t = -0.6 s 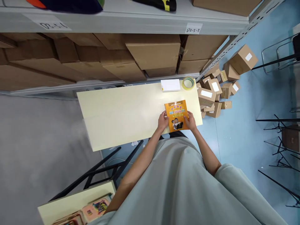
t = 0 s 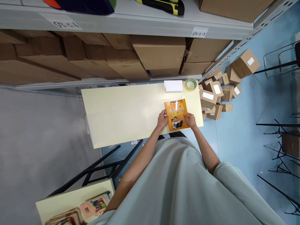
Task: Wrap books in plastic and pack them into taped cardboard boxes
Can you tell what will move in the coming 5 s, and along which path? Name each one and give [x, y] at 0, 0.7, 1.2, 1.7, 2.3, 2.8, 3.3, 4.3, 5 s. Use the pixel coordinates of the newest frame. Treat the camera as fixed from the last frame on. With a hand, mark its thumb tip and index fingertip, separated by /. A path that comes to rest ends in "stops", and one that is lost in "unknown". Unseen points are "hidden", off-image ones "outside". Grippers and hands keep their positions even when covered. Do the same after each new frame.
orange book: [177, 114] [174, 109] [174, 109] [174, 109] [181, 111] [175, 113] [160, 116] [158, 117] [132, 122]
clear plastic wrap sheet: [134, 116] [135, 116] [135, 115] [135, 115] [138, 115] [142, 115] [153, 116] [151, 118] [129, 123]
right hand: [184, 114]/[183, 116] [185, 110]/[183, 110] [186, 108]/[185, 109] [185, 108]/[185, 109] [187, 110]/[192, 113] [178, 115]/[179, 115] [169, 117]/[169, 116] [164, 117]/[166, 116] [126, 130]/[127, 127]

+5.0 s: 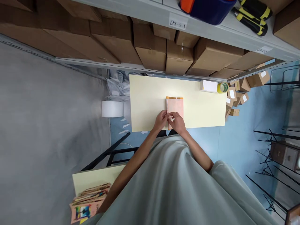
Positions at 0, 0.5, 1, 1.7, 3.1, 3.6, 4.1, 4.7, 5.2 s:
orange book: [175, 111] [172, 111] [170, 111] [194, 112] [171, 113] [193, 114] [179, 115] [172, 113] [173, 114]
clear plastic wrap sheet: [170, 111] [169, 111] [169, 111] [190, 112] [170, 113] [190, 114] [178, 115] [171, 113] [172, 114]
left hand: [169, 113]/[170, 112] [161, 114]/[161, 112] [160, 116]/[160, 112] [185, 119]/[186, 115] [165, 119]/[161, 112] [186, 121]/[185, 114] [176, 118]/[174, 116] [162, 117]/[162, 115] [162, 117]/[162, 115]
right hand: [170, 117]/[170, 115] [180, 113]/[182, 111] unknown

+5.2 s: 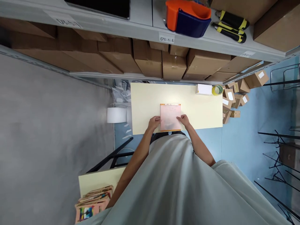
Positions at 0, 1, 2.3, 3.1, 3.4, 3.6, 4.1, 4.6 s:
orange book: [171, 117] [180, 116] stops
clear plastic wrap sheet: [170, 117] [179, 116] stops
yellow and black utility knife: [230, 32] [230, 32] [216, 39] [173, 111] [170, 110] [170, 110] [170, 111] [170, 116]
left hand: [161, 120]/[160, 118] [172, 113]/[173, 112] [207, 66]/[210, 50] [163, 114]/[164, 107] [163, 113]/[165, 105] stops
right hand: [177, 117]/[181, 117] [192, 110]/[191, 110] [222, 46]/[223, 41] [174, 114]/[174, 109] [170, 112]/[171, 107] [170, 113]/[170, 107] [170, 115]/[171, 109] [171, 120]/[171, 114]

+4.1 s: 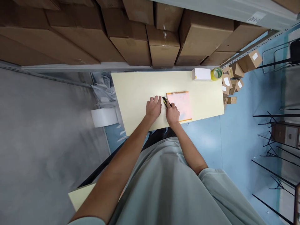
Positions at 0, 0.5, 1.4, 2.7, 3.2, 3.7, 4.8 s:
orange book: [180, 107] [180, 107] [180, 107] [180, 107] [180, 107] [179, 106] [190, 105]
clear plastic wrap sheet: [179, 107] [179, 107] [180, 107] [180, 107] [180, 107] [179, 106] [191, 105]
yellow and black utility knife: [166, 103] [168, 109] [170, 128] outside outside outside outside
left hand: [161, 104]/[161, 97] [161, 105]/[161, 97] [161, 105]/[161, 96] [243, 37]/[247, 21] [215, 53]/[216, 35] [169, 113]/[165, 110] [177, 102]/[180, 108]
right hand: [168, 107]/[167, 100] [170, 113]/[169, 106] [174, 134]/[171, 126] outside outside [190, 107]/[188, 107] [199, 106]/[195, 105]

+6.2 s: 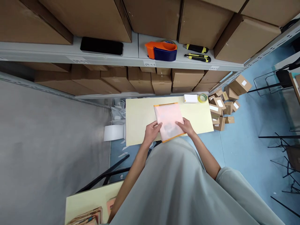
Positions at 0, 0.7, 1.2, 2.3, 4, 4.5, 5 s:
orange book: [169, 122] [160, 115] [161, 118] [162, 119] [134, 112] [137, 113] [137, 113]
clear plastic wrap sheet: [169, 122] [160, 115] [161, 118] [162, 119] [134, 112] [137, 113] [137, 113]
left hand: [163, 123]/[163, 123] [158, 120]/[158, 120] [152, 123]/[152, 122] [154, 126]/[153, 121] [119, 117]/[121, 118] [96, 133]/[97, 131] [107, 197]/[109, 187]
right hand: [175, 122]/[176, 119] [165, 121]/[166, 122] [174, 120]/[173, 120] [174, 120]/[175, 117] [142, 113]/[147, 112] [142, 122]/[144, 120] [137, 148]/[139, 144]

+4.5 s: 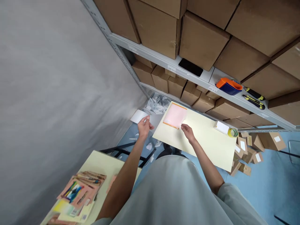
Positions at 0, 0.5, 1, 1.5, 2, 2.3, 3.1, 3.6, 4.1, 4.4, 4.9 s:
small brown cardboard box: hidden hidden hidden outside outside outside outside [158, 199] [211, 145] [212, 137] [210, 131]
left hand: [151, 117]/[149, 116] [138, 173]/[137, 166] outside outside outside outside outside outside/[128, 203] [194, 147]/[189, 140] [194, 132]/[192, 128] [194, 124]/[193, 121]
right hand: [181, 127]/[181, 125] [172, 146]/[171, 143] [123, 208]/[126, 198] outside outside outside outside [188, 200]/[186, 186] [224, 156]/[220, 150] [222, 148]/[220, 144] [220, 146]/[220, 143]

